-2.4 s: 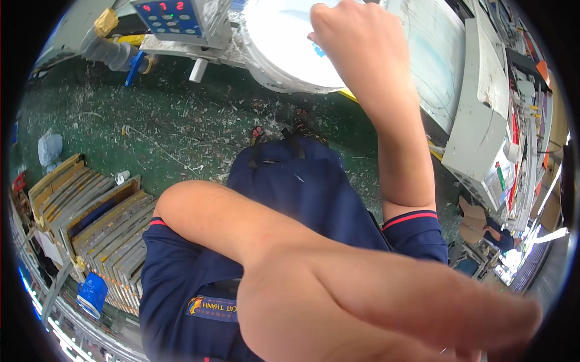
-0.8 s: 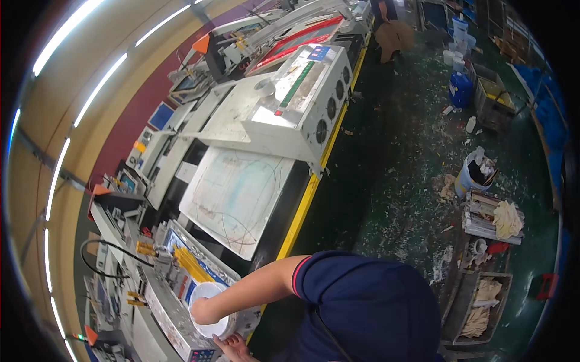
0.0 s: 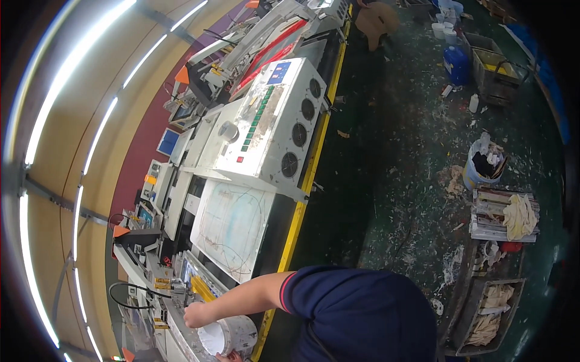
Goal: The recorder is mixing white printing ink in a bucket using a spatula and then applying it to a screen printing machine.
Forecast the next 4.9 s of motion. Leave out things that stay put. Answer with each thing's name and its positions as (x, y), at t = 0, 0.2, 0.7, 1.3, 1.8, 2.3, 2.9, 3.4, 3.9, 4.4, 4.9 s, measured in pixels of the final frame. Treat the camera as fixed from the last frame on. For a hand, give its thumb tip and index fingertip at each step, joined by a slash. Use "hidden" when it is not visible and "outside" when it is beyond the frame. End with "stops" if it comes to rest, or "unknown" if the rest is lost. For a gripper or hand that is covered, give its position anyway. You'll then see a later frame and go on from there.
right hand: (197, 323)/(197, 322) (194, 319)/(195, 316) (200, 330)/(197, 331) (186, 331)/(193, 331) (183, 326)/(189, 328) (188, 327)/(192, 327) (181, 332)/(180, 330) (186, 329)/(194, 329) (190, 336)/(195, 335) (191, 336)/(195, 335) (187, 332)/(191, 332)

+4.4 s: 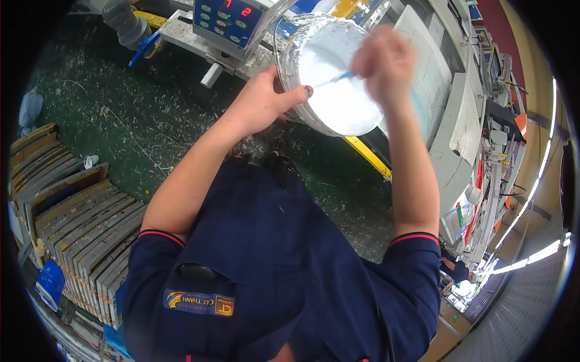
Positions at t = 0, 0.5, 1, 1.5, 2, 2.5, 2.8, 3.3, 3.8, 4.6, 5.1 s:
white ink bucket: (332, 75) (332, 75) (335, 79) (328, 88) (306, 88) (315, 85) (327, 81) (329, 78) (333, 74) stops
blue-handled spatula: (343, 77) (349, 65) (377, 68) (342, 79) (385, 66) (398, 77) (349, 81) (346, 82) (369, 83) (349, 84) (379, 52)
left hand: (310, 91)/(293, 84) (310, 90)/(293, 81) (311, 90)/(295, 82) (302, 88)/(289, 76) (264, 78)/(255, 72) (284, 75)/(269, 68) (307, 86)/(291, 73) (309, 89)/(286, 81) (305, 87)/(283, 80) (306, 90)/(290, 71) (303, 88)/(288, 70)
right hand: (376, 30)/(380, 54) (385, 23)/(383, 39) (427, 22)/(431, 49) (344, 46)/(360, 62) (379, 62)/(377, 69) (389, 59)/(387, 73) (367, 43)/(371, 67) (375, 49)/(373, 70) (429, 56)/(418, 74) (387, 82)/(399, 97) (437, 44)/(425, 59)

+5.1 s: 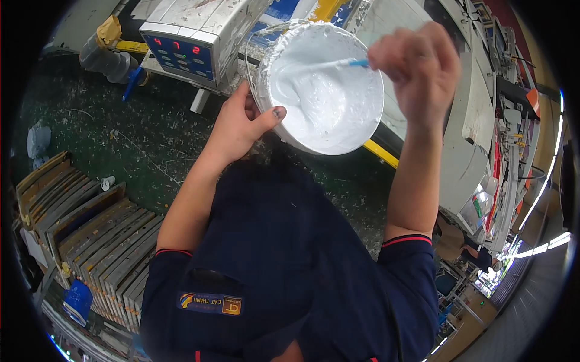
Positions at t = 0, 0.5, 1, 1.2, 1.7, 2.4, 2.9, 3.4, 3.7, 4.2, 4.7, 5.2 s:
white ink bucket: (319, 88) (318, 88) (319, 88) (318, 87) (317, 89) (319, 89) (321, 87) (307, 77) (290, 60) (289, 54) (282, 60) (286, 63)
blue-handled spatula: (353, 63) (344, 117) (333, 109) (353, 93) (326, 102) (367, 77) (344, 96) (339, 54) hidden hidden hidden hidden
left hand: (283, 110)/(270, 88) (285, 111)/(271, 94) (284, 108)/(272, 87) (284, 109)/(271, 88) (285, 110)/(272, 89) (285, 112)/(271, 95) (283, 107)/(273, 88) (255, 88)/(254, 72) (239, 65)/(241, 60) (245, 50)/(238, 45) (239, 67)/(229, 60) (239, 77)/(232, 70)
right hand: (425, 41)/(413, 62) (420, 99)/(402, 113) (374, 64)/(365, 82) (418, 62)/(402, 76) (391, 68)/(384, 89) (445, 59)/(445, 86) (377, 59)/(377, 81) (323, 42)/(327, 54) (305, 45)/(315, 42) (314, 103)/(328, 88) (349, 114)/(357, 101) (324, 76)/(315, 63)

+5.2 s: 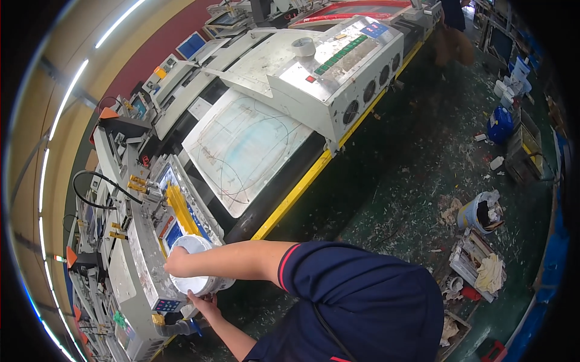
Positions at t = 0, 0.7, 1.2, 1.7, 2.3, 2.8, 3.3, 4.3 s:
right hand: (179, 269)/(177, 267) (182, 269)/(181, 267) (186, 270)/(184, 268) (184, 260)/(186, 259) (187, 270)/(188, 264) (176, 260)/(178, 253) (173, 258)/(174, 249) (177, 269)/(176, 260)

